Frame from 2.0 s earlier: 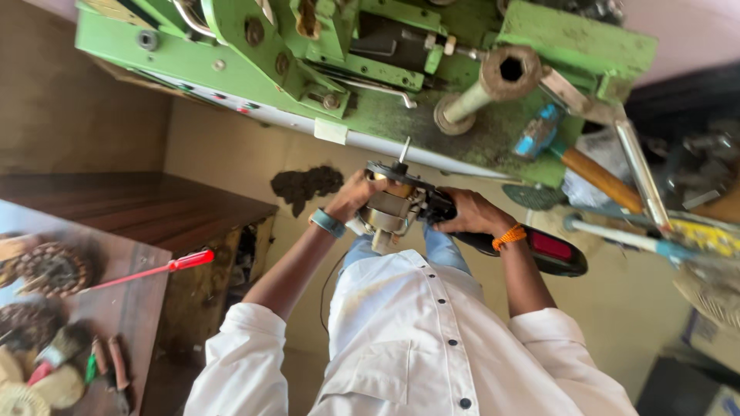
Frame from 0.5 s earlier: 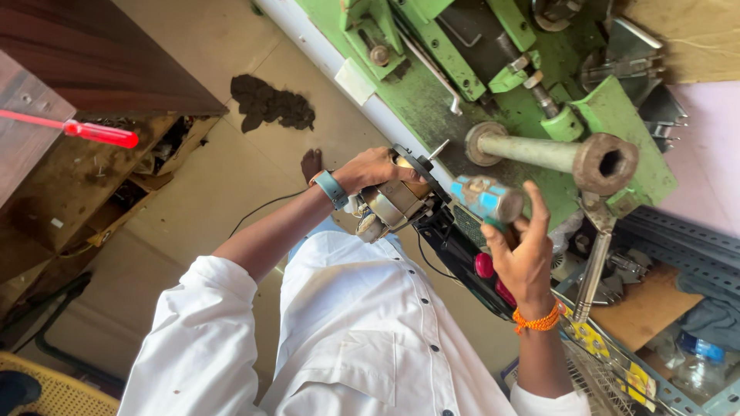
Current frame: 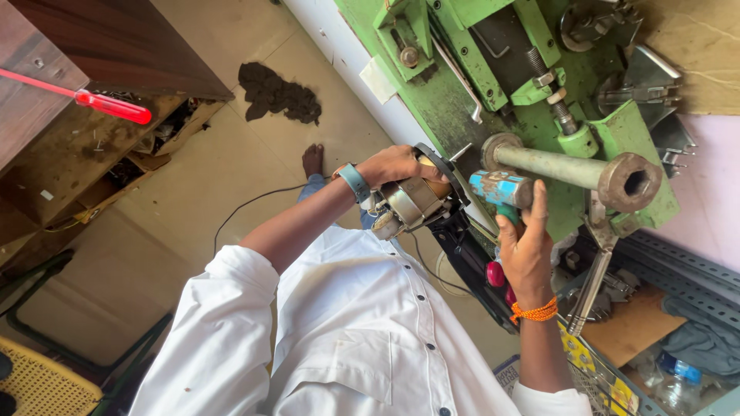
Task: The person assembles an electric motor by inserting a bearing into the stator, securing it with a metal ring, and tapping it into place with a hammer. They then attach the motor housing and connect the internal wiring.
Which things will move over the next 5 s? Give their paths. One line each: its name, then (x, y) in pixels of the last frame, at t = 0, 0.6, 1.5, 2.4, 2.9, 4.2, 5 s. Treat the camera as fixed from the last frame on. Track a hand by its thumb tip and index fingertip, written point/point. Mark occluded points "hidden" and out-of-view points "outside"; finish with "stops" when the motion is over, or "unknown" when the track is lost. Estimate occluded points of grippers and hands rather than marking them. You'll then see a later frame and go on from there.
blue-headed hammer with wooden handle: (504, 199) (493, 178) (479, 180) (503, 202) (509, 198) (481, 180) (484, 180)
left hand: (443, 180)/(439, 173) (441, 181)/(426, 177) (442, 181)/(440, 173) (436, 183)/(425, 174) (438, 183)/(420, 183) (437, 186)/(431, 172) (443, 182)/(431, 167)
right hand: (501, 214)/(542, 181) (488, 196)/(521, 166) (481, 197)/(506, 173) (492, 215)/(533, 201) (500, 216)/(554, 203) (485, 203)/(521, 178) (483, 203)/(515, 178)

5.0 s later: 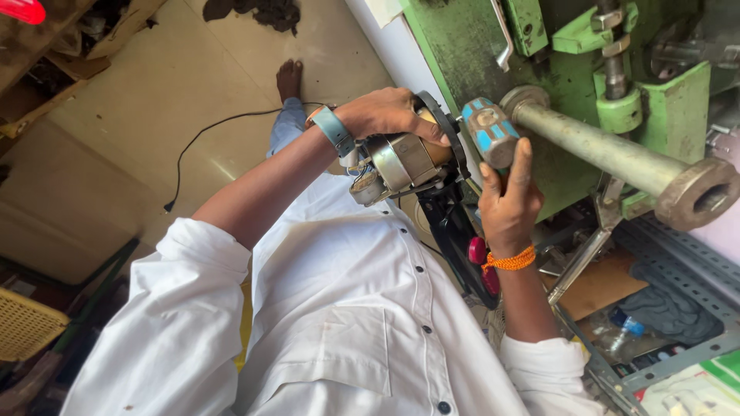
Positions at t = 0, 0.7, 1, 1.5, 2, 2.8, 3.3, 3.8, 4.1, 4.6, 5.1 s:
fan motor with black stand: (419, 165) (419, 164) (420, 165) (411, 164) (407, 165) (393, 215) (406, 188) (400, 161) stops
blue-headed hammer with wooden handle: (493, 141) (498, 140) (516, 201) (566, 190) (553, 193) (553, 193) (553, 193) (553, 193) (553, 193) (553, 193) (513, 174)
left hand: (447, 143)/(432, 116) (442, 141)/(411, 138) (446, 142)/(393, 134) (435, 142)/(422, 108) (428, 139)/(393, 132) (363, 229)/(411, 193) (397, 207)/(434, 131) (414, 167)/(415, 123) (417, 139)/(406, 123) (420, 137)/(394, 119) (421, 141)/(372, 124)
right hand: (486, 167)/(532, 145) (484, 166)/(537, 145) (501, 217)/(564, 202) (564, 208)/(594, 197) (419, 208)/(439, 164) (418, 220)/(428, 188) (409, 229)/(422, 195) (419, 214)/(414, 182) (421, 201)/(425, 168) (517, 195)/(569, 188) (502, 198)/(514, 181)

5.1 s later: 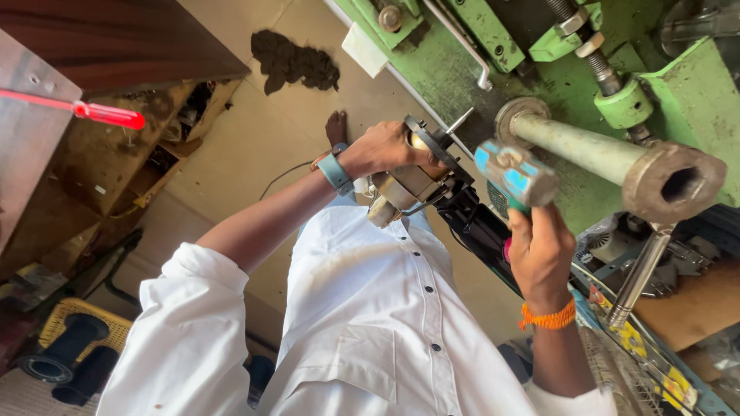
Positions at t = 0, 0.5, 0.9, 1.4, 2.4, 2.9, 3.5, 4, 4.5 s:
fan motor with black stand: (422, 185) (424, 184) (423, 184) (422, 185) (418, 180) (417, 203) (408, 205) (417, 202) (421, 222)
blue-headed hammer with wooden handle: (518, 185) (514, 145) (508, 153) (486, 143) (584, 210) (570, 186) stops
left hand: (435, 165)/(391, 156) (444, 168)/(405, 157) (442, 165)/(414, 148) (441, 167)/(410, 152) (434, 179)/(423, 138) (417, 219)/(409, 174) (416, 223)/(403, 175) (421, 218)/(422, 168) (432, 223)/(424, 185)
right hand: (514, 210)/(527, 192) (507, 168)/(520, 150) (501, 173)/(514, 153) (492, 168)/(506, 149) (579, 218)/(603, 207) (475, 217)/(482, 173) (425, 190)/(430, 178) (454, 192)/(441, 182) (435, 268)/(439, 198)

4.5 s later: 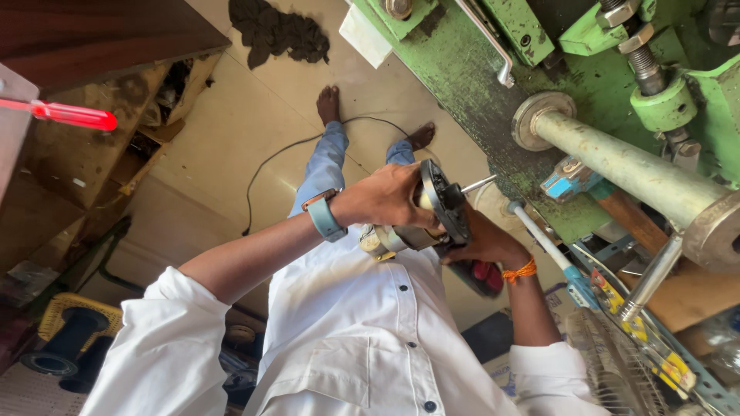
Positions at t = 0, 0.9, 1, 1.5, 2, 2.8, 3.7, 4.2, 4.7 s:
fan motor with black stand: (428, 222) (426, 192) (426, 194) (429, 208) (429, 200) (431, 186) stops
blue-headed hammer with wooden handle: (592, 190) (592, 190) (592, 190) (592, 190) (592, 190) (583, 190) (500, 156) (513, 162) (506, 157)
left hand: (442, 229)/(431, 185) (435, 179)/(432, 157) (435, 177)/(435, 156) (448, 199)/(440, 154) (451, 189)/(430, 154) (447, 165)/(431, 146) (456, 172)/(431, 134) (457, 170)/(436, 132) (450, 169)/(435, 130)
right hand: (442, 267)/(444, 192) (489, 221)/(484, 175) (503, 193)/(497, 165) (474, 168)/(470, 153) (482, 146)/(481, 131) (570, 202)/(616, 172) (506, 176)/(524, 143) (513, 180)/(534, 146) (515, 178)/(540, 141)

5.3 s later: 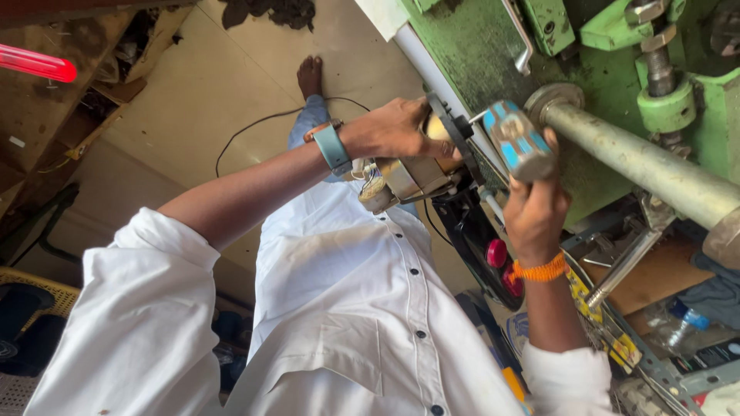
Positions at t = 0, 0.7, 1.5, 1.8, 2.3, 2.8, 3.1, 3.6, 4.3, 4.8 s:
fan motor with black stand: (428, 174) (406, 186) (358, 191) (249, 109) outside outside outside outside outside outside
blue-headed hammer with wooden handle: (520, 149) (594, 181) hidden hidden hidden hidden hidden hidden hidden hidden
left hand: (456, 156)/(425, 125) (417, 217)/(413, 147) (278, 349)/(231, 275) outside/(88, 372) (87, 412)/(89, 387) outside outside outside outside outside
right hand: (521, 172)/(546, 140) (453, 244)/(509, 178) (365, 138)/(368, 96) (217, 139)/(201, 99) outside outside outside outside outside outside

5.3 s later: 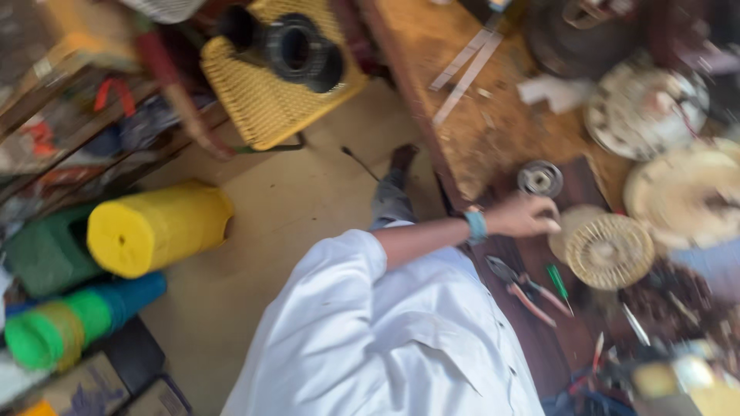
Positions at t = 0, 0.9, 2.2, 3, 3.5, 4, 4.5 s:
fan motor with black stand: (659, 381) outside outside (564, 296) (557, 295) (573, 302) (571, 298)
black plastic spool: (303, 53) (303, 53) (523, 251) (559, 243) stops
left hand: (564, 230)/(562, 218) (275, 54)/(279, 48) (519, 215)/(521, 212) (531, 300)/(586, 255) (524, 299)/(575, 250) (562, 306)/(608, 251) (544, 295)/(594, 282)
right hand: (653, 354)/(605, 328) (613, 407)/(564, 366) outside (556, 324)/(563, 295) (565, 318)/(593, 301) (521, 352)/(588, 315) (528, 352)/(596, 301)

